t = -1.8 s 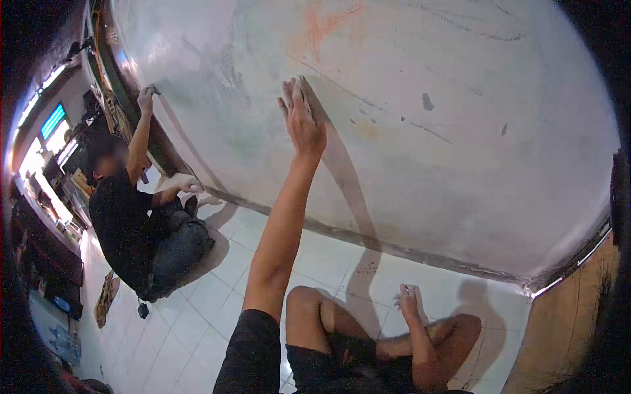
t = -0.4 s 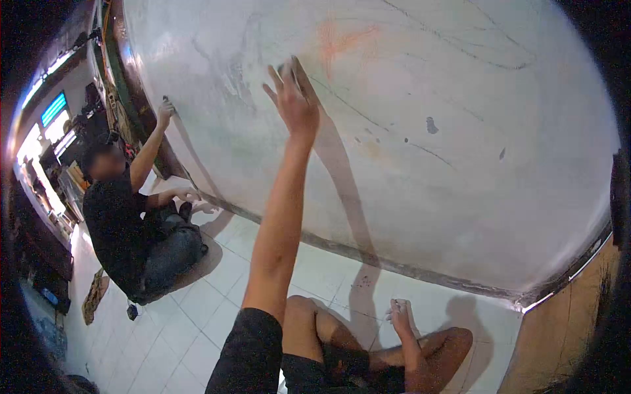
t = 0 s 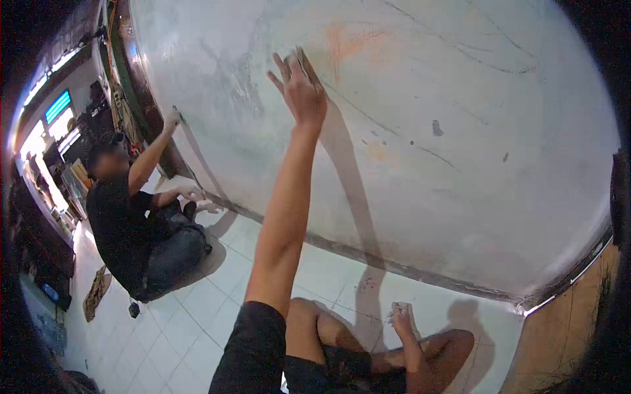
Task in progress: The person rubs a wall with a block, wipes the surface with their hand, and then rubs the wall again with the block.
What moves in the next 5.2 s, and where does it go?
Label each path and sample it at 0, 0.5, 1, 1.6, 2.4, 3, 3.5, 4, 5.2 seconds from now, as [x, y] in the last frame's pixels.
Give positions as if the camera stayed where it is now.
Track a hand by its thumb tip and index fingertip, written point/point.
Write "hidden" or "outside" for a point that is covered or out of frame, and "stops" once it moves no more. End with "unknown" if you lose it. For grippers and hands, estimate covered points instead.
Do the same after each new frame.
folded sandpaper block: [301, 65] [301, 76] [363, 265] [388, 305] [401, 306] [537, 179] [514, 195] [526, 181] [476, 256]
left hand: [311, 69]/[298, 54] [314, 82]/[300, 67] [364, 269]/[368, 254] [387, 303]/[388, 306] [390, 308]/[394, 307] [387, 302]/[390, 302] [388, 308]/[389, 310] [390, 310]/[389, 310] [395, 314]/[397, 316]
right hand: [393, 306]/[395, 306] [393, 308]/[396, 305] [396, 308]/[396, 308] [397, 307]/[397, 303] [396, 308]/[401, 300] [529, 186]/[536, 172] [515, 201]/[522, 196] [531, 193]/[536, 195] [475, 267]/[479, 263]

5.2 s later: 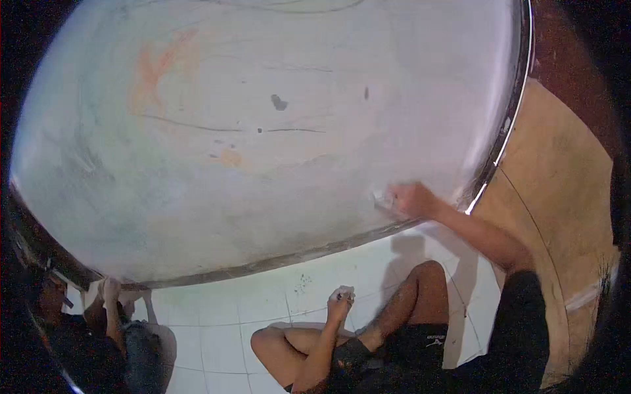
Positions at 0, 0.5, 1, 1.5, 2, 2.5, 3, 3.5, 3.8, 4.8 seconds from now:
folded sandpaper block: [385, 199] [392, 216] [413, 94] [405, 100] [400, 105] [385, 130] [379, 142] [381, 132] [399, 104] [381, 133]
right hand: [391, 208]/[393, 202] [393, 223]/[395, 213] [407, 114]/[398, 98] [405, 122]/[405, 117] [405, 119]/[408, 116] [402, 129]/[404, 127] [394, 140]/[393, 136] [394, 140]/[397, 138] [400, 127]/[399, 123] [396, 136]/[396, 134]

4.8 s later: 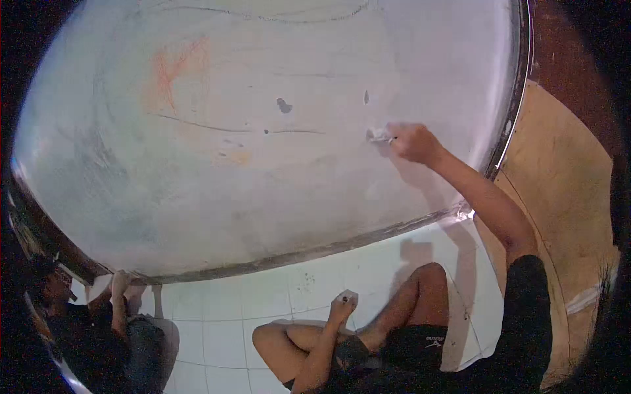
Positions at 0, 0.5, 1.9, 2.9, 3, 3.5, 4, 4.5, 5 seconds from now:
folded sandpaper block: [381, 136] [370, 277] [360, 289] [346, 288] [353, 282] [282, 180] [228, 157] [247, 169] [216, 164]
left hand: [353, 297]/[353, 298] [346, 288]/[350, 290] [360, 282]/[352, 282] [338, 286]/[341, 287] [333, 283]/[340, 283] [321, 278]/[331, 280] [316, 277]/[326, 279] [324, 282]/[330, 282] [321, 283]/[327, 283]
right hand: [395, 139]/[396, 137] [365, 285]/[368, 276] [357, 292]/[356, 284] [350, 292]/[346, 282] [353, 288]/[349, 278] [278, 187]/[281, 176] [230, 156]/[232, 156] [237, 163]/[236, 157] [216, 160]/[219, 165]

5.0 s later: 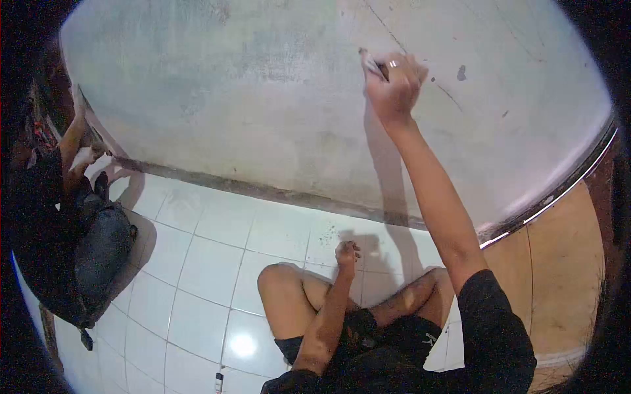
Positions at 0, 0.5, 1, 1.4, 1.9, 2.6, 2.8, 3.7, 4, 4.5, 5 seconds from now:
folded sandpaper block: [376, 68] [382, 74] [405, 120] [391, 240] [375, 259] [381, 264] [382, 263] [393, 148] [417, 132] [436, 137] [429, 138]
left hand: [351, 242]/[355, 244] [355, 242]/[358, 245] [354, 242]/[357, 244] [361, 243]/[363, 243] [370, 252]/[370, 253] [378, 255]/[379, 250] [388, 263]/[382, 253] [402, 158]/[395, 135] [418, 139]/[418, 115] [431, 144]/[436, 121] [429, 150]/[435, 129]
right hand: [375, 64]/[382, 71] [380, 70]/[385, 70] [402, 118]/[406, 118] [386, 242]/[392, 234] [376, 260]/[382, 254] [379, 251]/[378, 254] [386, 247]/[383, 249] [416, 241]/[410, 237] [410, 234]/[402, 237] [411, 238]/[402, 239] [406, 236]/[399, 239]

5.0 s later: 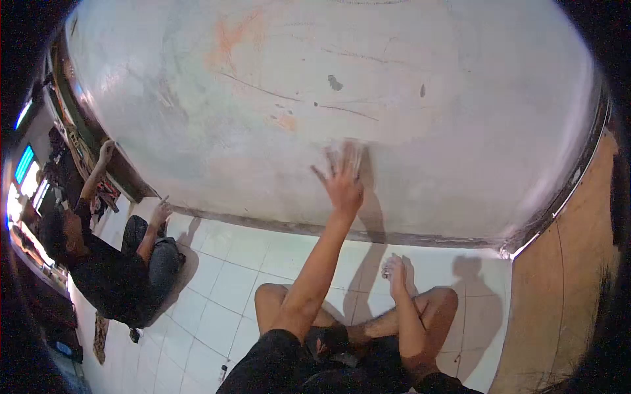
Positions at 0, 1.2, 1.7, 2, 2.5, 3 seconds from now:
folded sandpaper block: [352, 157] [234, 114] [332, 38] [308, 37] [287, 62] [298, 77]
left hand: [360, 168]/[355, 146] [250, 117]/[231, 101] [336, 57]/[335, 25] [306, 46]/[308, 13] [287, 83]/[286, 62] [297, 101]/[299, 76]
right hand: [394, 256]/[389, 259] [377, 267]/[378, 271] [389, 275]/[393, 273] [477, 315]/[480, 313] [462, 354]/[471, 355] [467, 346]/[474, 342]

